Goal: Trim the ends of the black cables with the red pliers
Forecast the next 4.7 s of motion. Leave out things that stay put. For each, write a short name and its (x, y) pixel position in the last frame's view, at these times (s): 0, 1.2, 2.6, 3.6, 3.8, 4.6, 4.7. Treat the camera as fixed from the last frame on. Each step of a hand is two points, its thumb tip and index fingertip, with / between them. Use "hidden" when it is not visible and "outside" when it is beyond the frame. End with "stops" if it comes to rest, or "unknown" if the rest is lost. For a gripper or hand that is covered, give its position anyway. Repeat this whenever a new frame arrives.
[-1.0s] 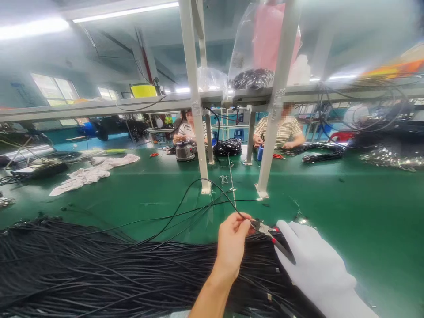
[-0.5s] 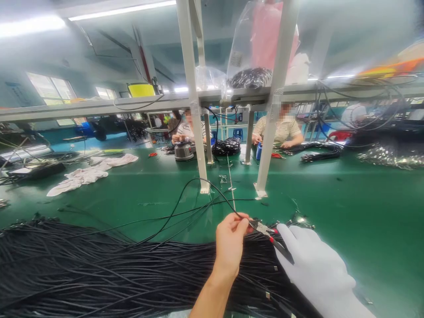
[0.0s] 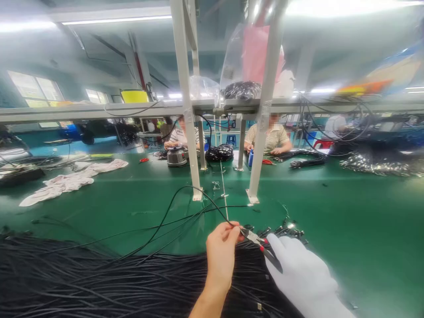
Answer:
red and black pliers: (262, 246) (261, 245) (261, 255) (259, 240) (256, 239) (249, 238) (247, 238)
black cable: (164, 217) (176, 217) (172, 219) (167, 218) (166, 218) (160, 219) (159, 220)
left hand: (242, 225)/(242, 226) (240, 230)/(240, 230) (245, 244)/(245, 250) (230, 223)/(228, 225) (228, 222)/(227, 223) (226, 222)/(224, 223) (226, 221)/(224, 223)
right hand: (269, 249)/(270, 239) (269, 249)/(268, 230) (271, 258)/(266, 244) (265, 248)/(263, 234) (262, 246)/(260, 231) (255, 246)/(254, 232) (254, 245)/(253, 230)

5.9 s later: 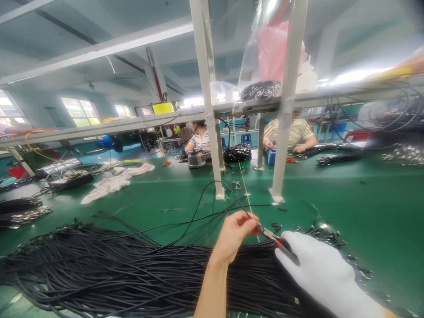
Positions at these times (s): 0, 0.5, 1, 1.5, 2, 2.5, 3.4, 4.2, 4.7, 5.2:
red and black pliers: (279, 242) (279, 240) (280, 237) (280, 238) (280, 237) (278, 237) (279, 237) (282, 238) (276, 230) (273, 228)
black cable: (195, 211) (196, 210) (198, 208) (197, 209) (197, 210) (196, 209) (197, 209) (198, 210) (189, 206) (184, 209)
left hand: (260, 220)/(259, 220) (261, 218)/(259, 221) (262, 218)/(259, 219) (262, 218)/(259, 219) (261, 217)/(258, 219) (260, 217)/(258, 220) (260, 215)/(257, 220) (265, 225)/(263, 220) (256, 219)/(259, 215) (250, 218)/(254, 212)
right hand: (280, 246)/(290, 252) (279, 243)/(287, 242) (282, 239)/(288, 235) (282, 239)/(285, 233) (282, 239)/(287, 234) (280, 239)/(287, 239) (281, 238)/(287, 239) (287, 242)/(293, 248) (288, 238)/(286, 235) (286, 235)/(285, 236)

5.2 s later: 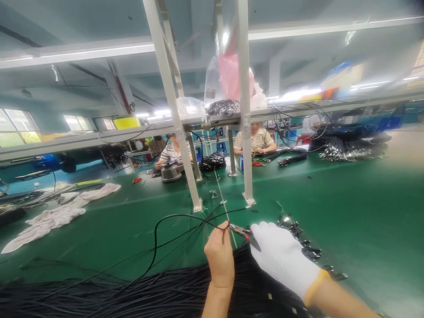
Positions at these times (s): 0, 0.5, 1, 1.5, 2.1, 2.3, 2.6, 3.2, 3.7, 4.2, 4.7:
red and black pliers: (246, 235) (245, 235) (249, 236) (252, 239) (252, 240) (253, 241) (253, 242) (255, 239) (258, 241) (262, 243) (254, 242)
black cable: (156, 234) (190, 275) (151, 224) (177, 235) (180, 231) (178, 231) (177, 231) (185, 239) (187, 237) (190, 228) (192, 231)
left hand: (225, 229)/(229, 223) (226, 228)/(227, 221) (224, 217)/(224, 221) (230, 226)/(231, 229) (232, 226)/(232, 231) (235, 227)/(235, 234) (238, 227)/(238, 235) (238, 222)/(236, 239) (243, 233)/(245, 242) (246, 231)/(248, 240) (242, 225)/(245, 235)
right hand: (257, 239)/(258, 240) (256, 239)/(257, 240) (258, 237)/(257, 239) (257, 238)/(252, 225) (258, 240)/(252, 226) (257, 241)/(252, 229) (254, 243)/(253, 227) (258, 239)/(258, 233) (261, 242)/(262, 244) (260, 254)/(267, 266) (260, 240)/(249, 249)

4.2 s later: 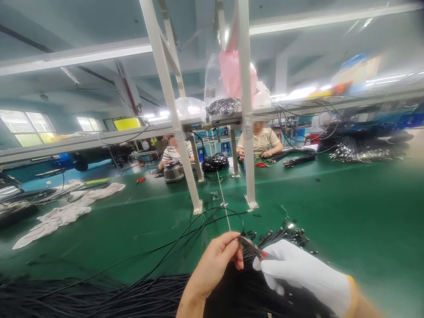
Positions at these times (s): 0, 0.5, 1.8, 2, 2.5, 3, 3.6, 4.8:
red and black pliers: (261, 254) (251, 253) (264, 235) (259, 239) (259, 242) (258, 242) (258, 243) (261, 236)
black cable: (184, 234) (186, 237) (187, 240) (185, 241) (184, 240) (185, 239) (184, 238) (183, 243)
left hand: (243, 239)/(245, 249) (239, 233)/(242, 243) (243, 237)/(246, 239) (240, 236)/(243, 240) (240, 237)/(243, 244) stops
right hand: (258, 266)/(266, 279) (258, 250)/(246, 260) (266, 235)/(269, 229) (263, 239)/(263, 230) (260, 241)/(262, 230) (261, 240)/(264, 237) (261, 238)/(265, 241) (263, 238)/(261, 230)

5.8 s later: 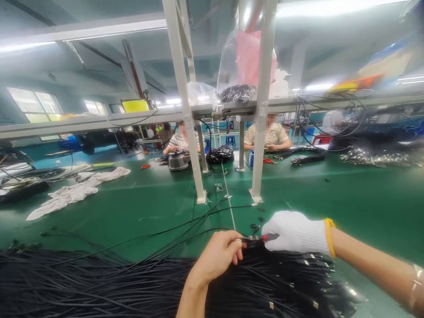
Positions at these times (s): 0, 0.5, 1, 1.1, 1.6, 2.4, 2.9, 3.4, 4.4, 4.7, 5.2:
red and black pliers: (264, 238) (260, 222) (261, 230) (261, 233) (259, 235) (265, 240) (266, 244) (263, 248) stops
black cable: (187, 235) (187, 232) (187, 228) (187, 228) (187, 226) (188, 222) (190, 221) (187, 225) stops
left hand: (241, 243)/(247, 252) (239, 224)/(244, 231) (242, 229)/(242, 230) (244, 230)/(242, 227) (247, 230)/(243, 224) (254, 234)/(248, 223) (253, 228)/(247, 226) (243, 231)/(247, 232) (245, 230)/(247, 230) (247, 230)/(247, 230) (242, 230)/(247, 229)
right hand: (271, 241)/(275, 247) (261, 227)/(262, 231) (262, 232)/(264, 228) (263, 234)/(263, 229) (263, 234)/(265, 228) (264, 250)/(276, 261) (265, 254)/(276, 264) (267, 256)/(280, 265) (263, 258)/(280, 265) (265, 255)/(278, 266) (264, 251)/(270, 265)

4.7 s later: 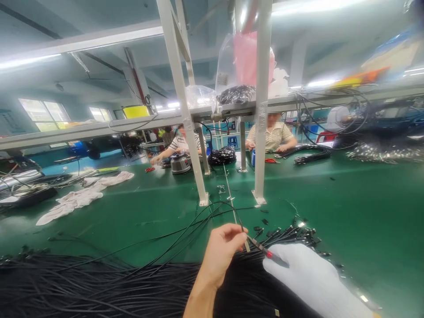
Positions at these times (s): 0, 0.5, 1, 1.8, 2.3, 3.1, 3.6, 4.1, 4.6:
red and black pliers: (268, 253) (268, 255) (266, 255) (268, 252) (267, 251) (269, 246) (284, 230) (283, 226) (269, 238)
black cable: (187, 228) (188, 229) (188, 228) (178, 225) (176, 227) (175, 228) (176, 227) (178, 223) (174, 226)
left hand: (250, 234)/(250, 233) (244, 234)/(249, 233) (242, 242)/(247, 236) (247, 238)/(247, 234) (249, 238)/(245, 237) (254, 232)/(248, 232) (248, 224)/(245, 224) (246, 226)/(246, 225) (252, 229)/(253, 226)
right hand: (269, 259)/(284, 272) (268, 256)/(275, 270) (268, 257)/(276, 269) (269, 267)/(282, 277) (269, 268)/(283, 279) (266, 259)/(281, 279) (277, 226)/(274, 239) (281, 229)/(285, 233) (270, 243)/(274, 241)

